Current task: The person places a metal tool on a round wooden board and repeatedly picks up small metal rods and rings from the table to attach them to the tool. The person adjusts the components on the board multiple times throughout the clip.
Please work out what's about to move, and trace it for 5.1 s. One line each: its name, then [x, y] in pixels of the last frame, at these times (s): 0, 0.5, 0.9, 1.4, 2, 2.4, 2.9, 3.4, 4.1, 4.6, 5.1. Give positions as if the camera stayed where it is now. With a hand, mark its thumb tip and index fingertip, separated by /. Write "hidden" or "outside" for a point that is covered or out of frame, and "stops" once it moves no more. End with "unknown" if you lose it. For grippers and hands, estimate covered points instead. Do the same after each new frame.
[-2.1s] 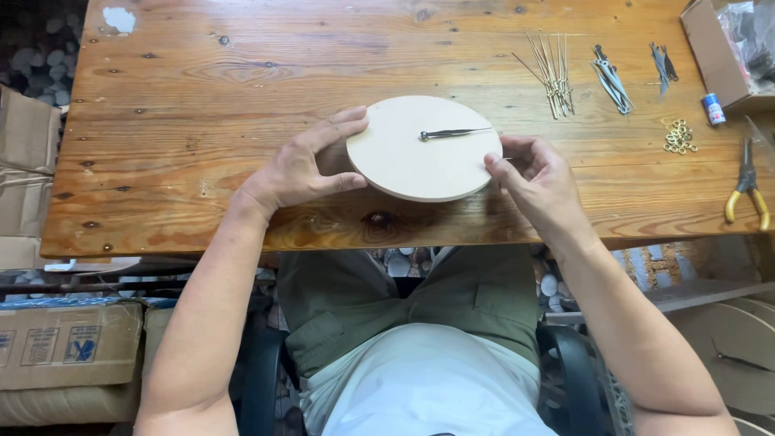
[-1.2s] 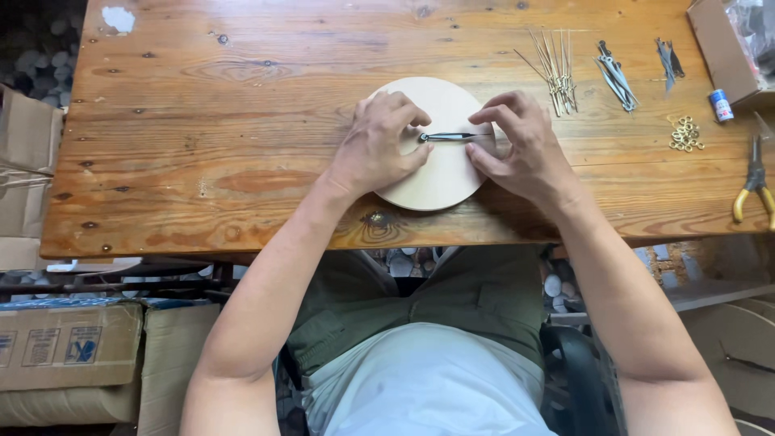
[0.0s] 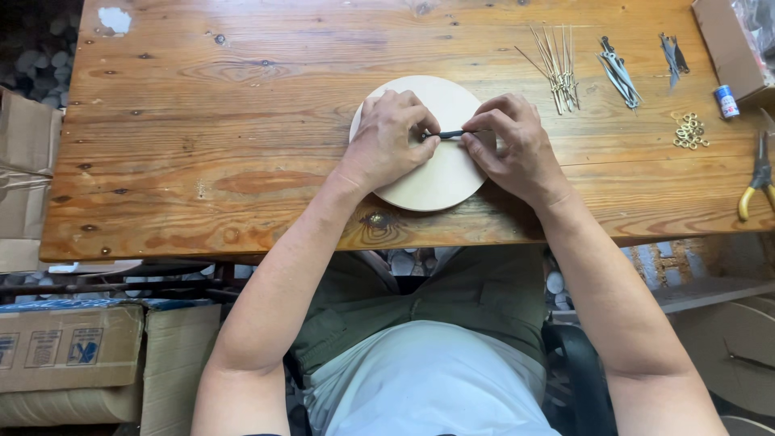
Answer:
left hand: [435, 143]/[434, 136] [435, 142]/[434, 135] [437, 141]/[435, 137] [438, 140]/[436, 137] [433, 139]/[430, 138] [434, 138]/[430, 138] [432, 138]/[429, 137] [431, 140]/[429, 136] [393, 177]/[413, 127] [364, 182]/[373, 125] [360, 182]/[366, 143]
right hand: [463, 137]/[465, 129] [464, 133]/[467, 125] [463, 139]/[465, 126] [460, 138]/[460, 125] [458, 137]/[460, 126] [458, 136]/[460, 124] [473, 130]/[473, 120] [489, 132]/[491, 110] [499, 139]/[493, 110] [508, 129]/[499, 114] [516, 142]/[506, 129]

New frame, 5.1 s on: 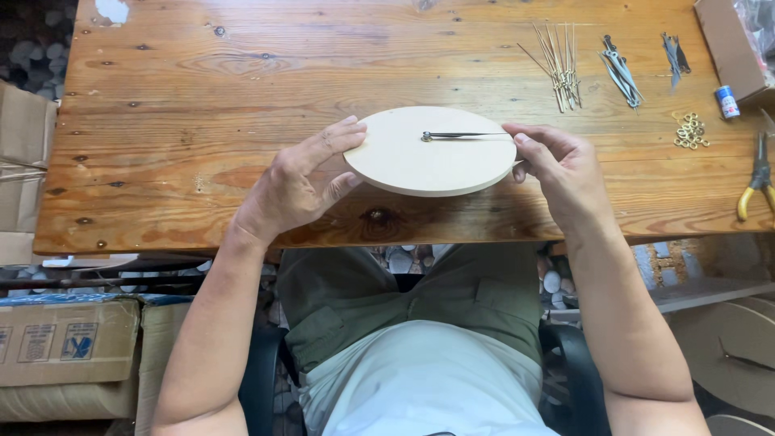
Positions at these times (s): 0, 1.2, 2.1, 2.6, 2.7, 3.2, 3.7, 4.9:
left hand: [362, 177]/[369, 138] [365, 209]/[381, 160] [450, 156]/[447, 143] [456, 150]/[454, 146] stops
right hand: [519, 139]/[508, 127] [493, 163]/[493, 133] [482, 147]/[485, 139] [482, 143]/[485, 131] [493, 142]/[491, 131] [491, 172]/[476, 156] [486, 173]/[468, 149] [485, 174]/[467, 149]

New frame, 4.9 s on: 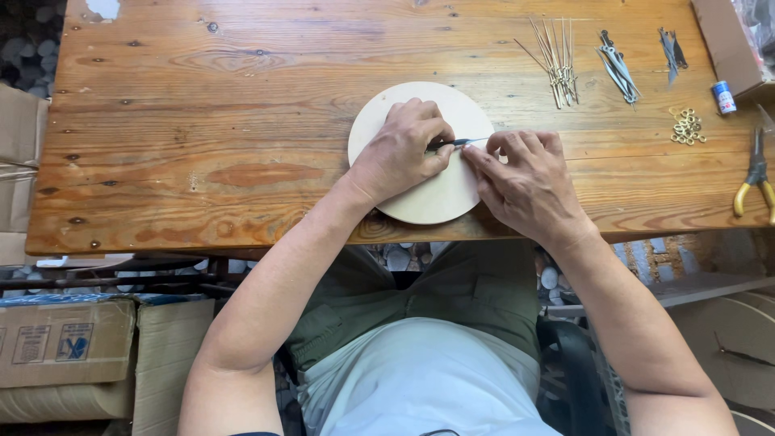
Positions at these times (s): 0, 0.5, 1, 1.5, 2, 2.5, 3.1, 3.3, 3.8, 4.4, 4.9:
right hand: [480, 171]/[463, 145] [482, 174]/[460, 146] [481, 175]/[462, 148] [480, 172]/[468, 152] [491, 162]/[485, 148] [466, 152]/[465, 137] [462, 146]/[463, 138] [462, 145]/[464, 137] [462, 146]/[460, 136] [454, 146]/[455, 133] [455, 147]/[456, 136]

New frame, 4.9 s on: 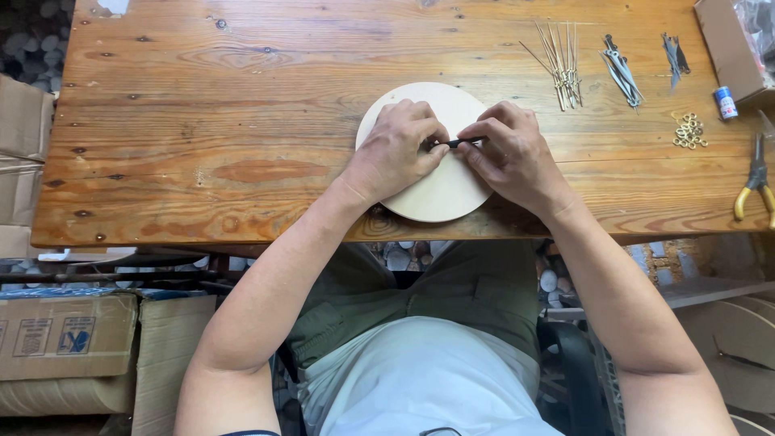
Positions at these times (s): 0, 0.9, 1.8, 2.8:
left hand: [443, 150]/[444, 144] [443, 150]/[445, 143] [388, 239]/[376, 124] [379, 199]/[356, 123]
right hand: [461, 147]/[462, 135] [467, 148]/[465, 131] [497, 162]/[513, 108] [508, 166]/[536, 129]

